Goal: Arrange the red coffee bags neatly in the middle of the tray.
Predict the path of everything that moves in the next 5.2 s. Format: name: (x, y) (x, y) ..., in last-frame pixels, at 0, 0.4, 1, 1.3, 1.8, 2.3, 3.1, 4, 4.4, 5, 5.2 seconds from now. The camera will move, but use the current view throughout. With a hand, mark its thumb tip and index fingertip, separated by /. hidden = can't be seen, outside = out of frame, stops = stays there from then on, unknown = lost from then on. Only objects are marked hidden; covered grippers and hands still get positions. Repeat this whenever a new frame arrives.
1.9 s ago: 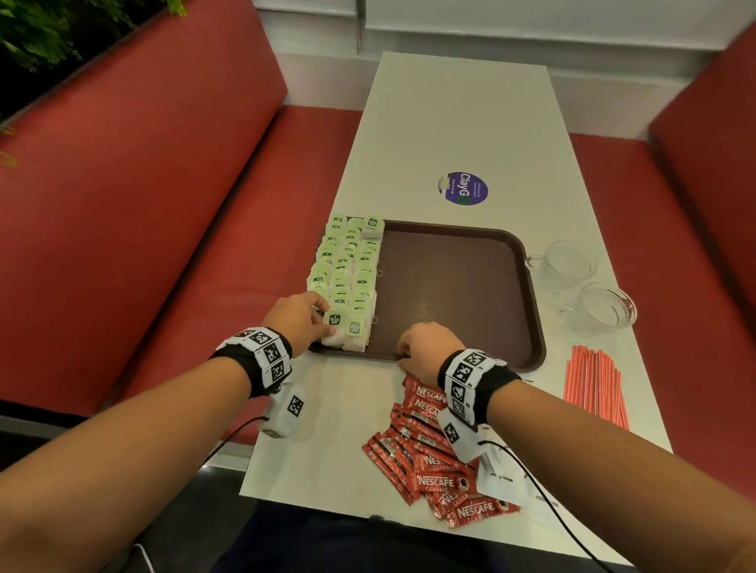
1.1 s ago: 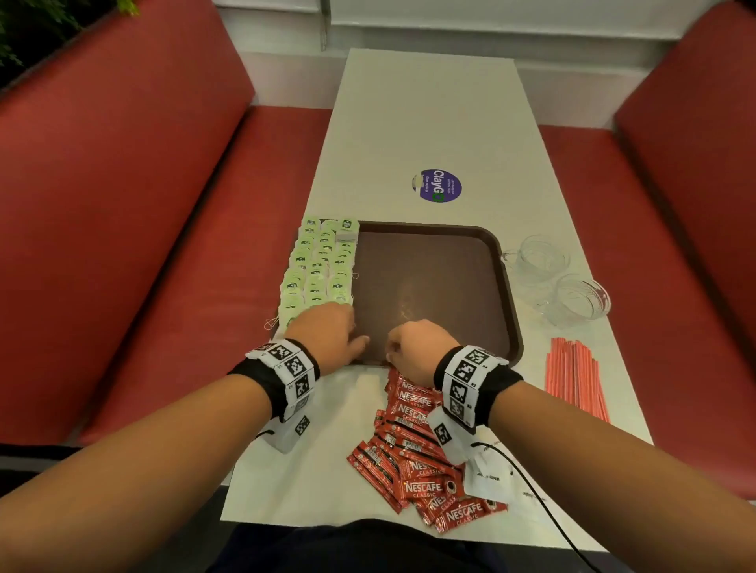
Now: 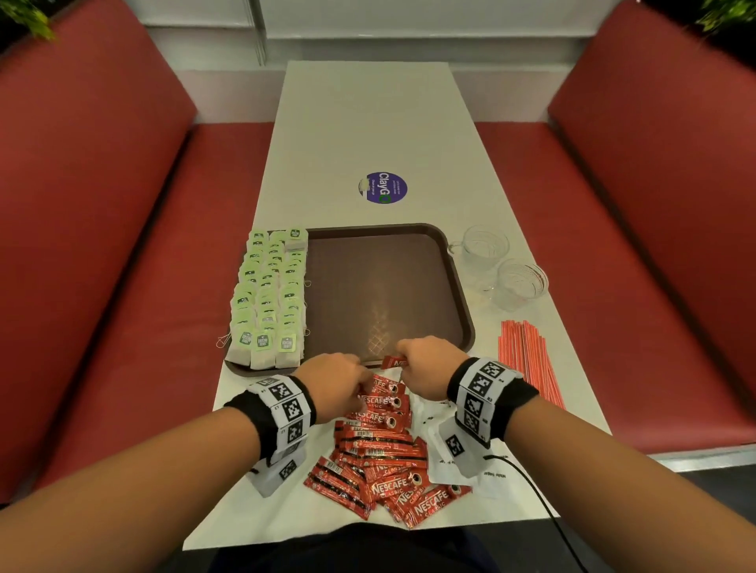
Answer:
red Nescafe sachet: (380, 385) (368, 383) (334, 273) (343, 277) (338, 242) (337, 240) stops
red Nescafe sachet: (393, 362) (382, 377) (380, 327) (383, 337) (380, 340) (364, 298) (347, 290) (342, 247) stops
left hand: (368, 404)/(369, 390) (365, 398)/(357, 388) (315, 273)/(319, 274) (336, 272)/(334, 269) (325, 242)/(328, 242) (367, 256)/(358, 263) (335, 296)/(336, 293) (323, 244)/(333, 241) (353, 325)/(356, 327) (360, 392)/(356, 381) (346, 388)/(345, 384)
right hand: (404, 370)/(402, 369) (383, 401)/(387, 391) (371, 345)/(381, 344) (377, 364)/(387, 356) (376, 366)/(385, 356) (369, 306)/(372, 304) (369, 368)/(368, 361) (367, 365)/(366, 357) (379, 382)/(389, 370) (388, 379)/(391, 380) (381, 382)/(388, 380)

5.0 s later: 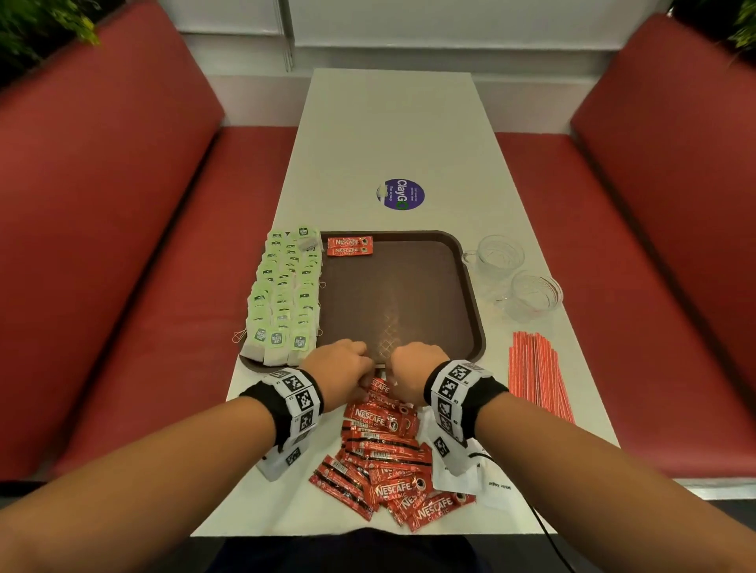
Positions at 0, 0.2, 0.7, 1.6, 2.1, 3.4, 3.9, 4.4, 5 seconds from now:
red Nescafe sachet: (378, 399) (374, 396) (357, 333) (364, 276) (363, 270) (353, 256) stops
red Nescafe sachet: (380, 386) (378, 386) (387, 358) (395, 288) (405, 291) (381, 290) (359, 280) (359, 266) (350, 263)
left hand: (369, 394)/(365, 383) (355, 389)/(354, 385) (333, 324)/(336, 327) (358, 273)/(359, 273) (356, 270)/(353, 267) (371, 289)/(372, 289) (348, 276)/(344, 274) (345, 264)/(350, 264) (368, 378)/(368, 377)
right hand: (396, 383)/(399, 384) (390, 386)/(396, 384) (402, 358)/(394, 346) (382, 295)/(385, 293) (400, 297)/(403, 299) (386, 294)/(385, 296) (397, 370)/(398, 363) (393, 373)/(397, 368) (378, 389)/(383, 374)

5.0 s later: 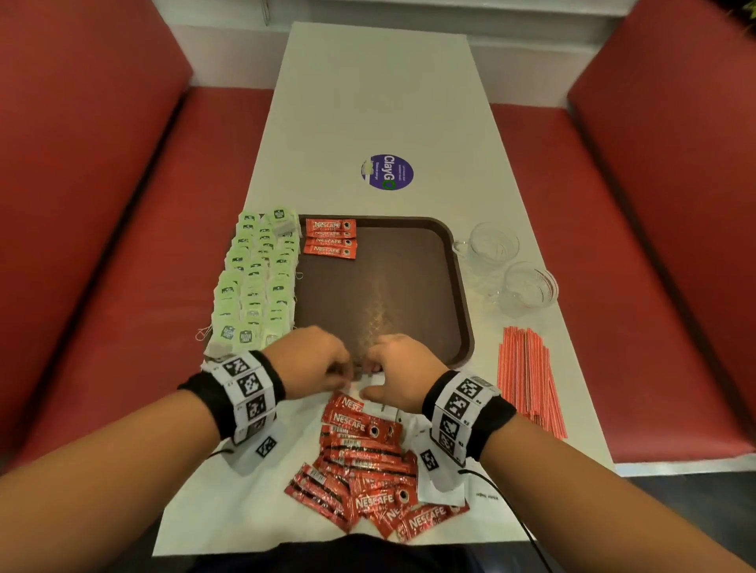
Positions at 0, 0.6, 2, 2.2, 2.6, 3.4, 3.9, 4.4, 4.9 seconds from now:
red Nescafe sachet: (364, 423) (349, 415) (349, 352) (346, 316) (339, 278) (344, 252) (329, 252) stops
red Nescafe sachet: hidden (357, 405) (374, 350) (377, 321) (380, 303) (374, 276) (341, 299) (342, 284) (340, 264)
red Nescafe sachet: (358, 406) (358, 406) (358, 406) (358, 406) (358, 406) (358, 406) (358, 406) (341, 401) (343, 403)
left hand: (348, 382)/(348, 380) (337, 406)/(337, 400) (351, 356)/(348, 349) (342, 310)/(342, 309) (330, 278)/(331, 277) (359, 232)/(351, 243) (327, 292)/(325, 292) (331, 286)/(334, 283) (328, 260)/(333, 259)
right hand: (359, 394)/(365, 375) (364, 405)/(363, 403) (361, 358)/(368, 365) (362, 327)/(373, 320) (374, 306)/(386, 312) (377, 282)/(380, 287) (356, 326)/(363, 301) (338, 407)/(362, 386) (347, 402)/(360, 392)

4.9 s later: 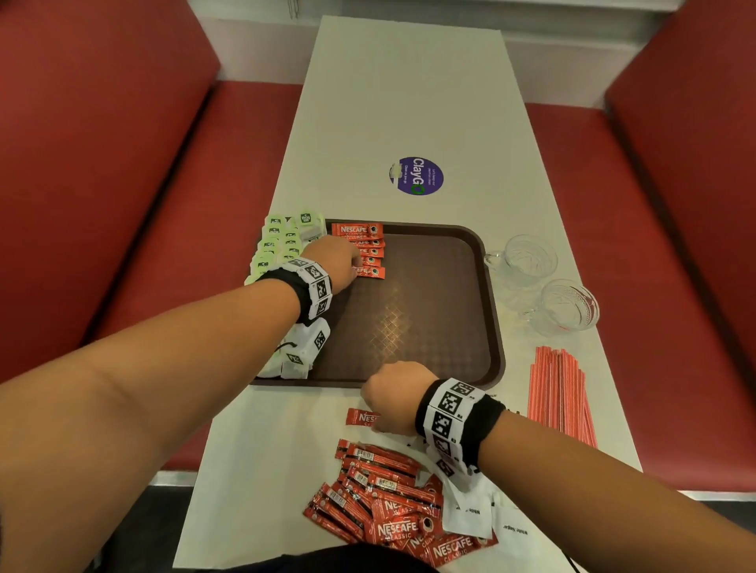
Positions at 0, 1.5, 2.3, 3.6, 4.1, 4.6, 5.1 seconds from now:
red Nescafe sachet: (366, 418) (381, 392) (365, 324) (360, 284) stops
red Nescafe sachet: hidden (416, 389) (414, 340) (387, 327) (365, 324) (369, 292) (360, 295)
left hand: (355, 268)/(359, 267) (373, 386)/(373, 382) (359, 323)/(356, 314) (378, 326)/(377, 324) (358, 320)/(354, 311) (355, 295)/(354, 297) (382, 337)/(380, 337)
right hand: (372, 419)/(385, 409) (393, 395)/(405, 401) (417, 346)/(422, 346) (397, 325)/(397, 327) (390, 383)/(391, 380) stops

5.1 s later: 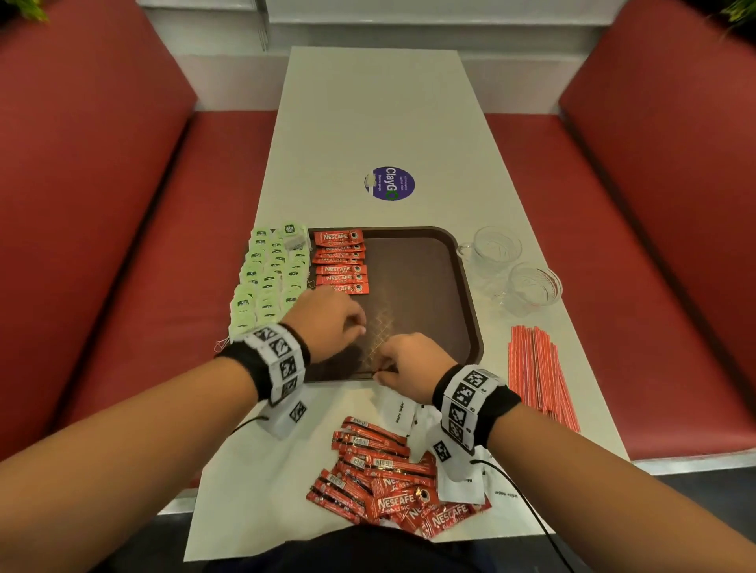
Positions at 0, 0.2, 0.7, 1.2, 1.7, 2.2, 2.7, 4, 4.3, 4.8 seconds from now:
red Nescafe sachet: hidden hidden (367, 438) (380, 432) (351, 351) (346, 322) (351, 312) (345, 296) stops
red Nescafe sachet: (377, 429) (377, 429) (370, 389) (383, 376) (373, 340) (385, 320) (387, 322) (351, 321) (349, 305) (347, 307)
red Nescafe sachet: hidden hidden hidden hidden (366, 426) (366, 426) (366, 426) (366, 426) (365, 422) (348, 423)
left hand: (367, 326)/(366, 327) (366, 416)/(362, 404) (363, 393)/(355, 388) (363, 436)/(366, 423) (343, 368)/(328, 356) (335, 319)/(335, 319) (340, 314)/(338, 309) (339, 323)/(336, 318) (335, 308)/(335, 303) (318, 317)/(318, 319)
right hand: (375, 373)/(376, 367) (374, 405)/(378, 394) (370, 392)/(377, 399) (385, 385)/(389, 386) (365, 352)/(375, 356) (384, 329)/(388, 316) (391, 330)/(393, 331) (354, 417)/(374, 398) (364, 410)/(378, 405) (360, 416)/(368, 408)

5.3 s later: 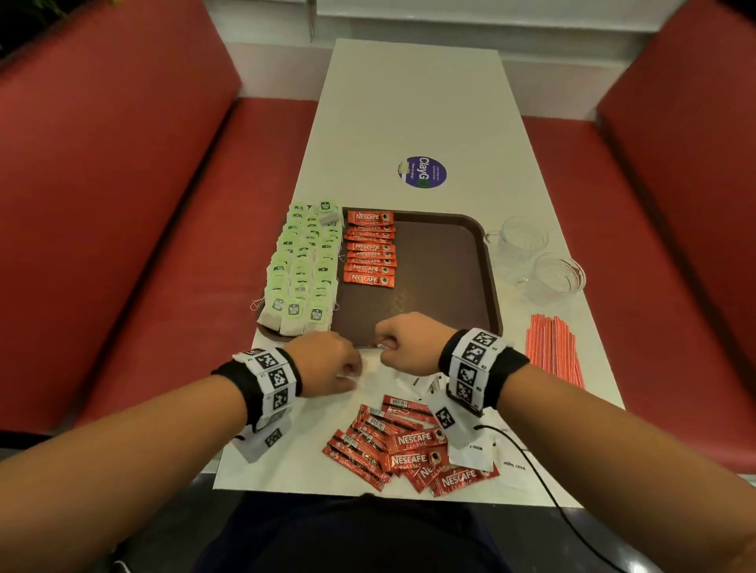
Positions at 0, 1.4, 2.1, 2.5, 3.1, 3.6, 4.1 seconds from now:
red Nescafe sachet: (408, 412) (387, 319) (379, 295) (383, 285) stops
red Nescafe sachet: (383, 344) (415, 316) (417, 304) (411, 304) (387, 312) (372, 327) (375, 312)
left hand: (355, 384)/(357, 376) (375, 314)/(373, 311) (366, 296)/(366, 295) (388, 276)/(381, 277) (384, 313)/(381, 304) (359, 320)/(360, 320) (365, 306)/(363, 304)
right hand: (386, 352)/(396, 350) (408, 321)/(407, 322) (417, 308)/(418, 308) (418, 307)/(415, 309) (402, 302)/(394, 303) (398, 386)/(401, 367) (409, 437)/(415, 416)

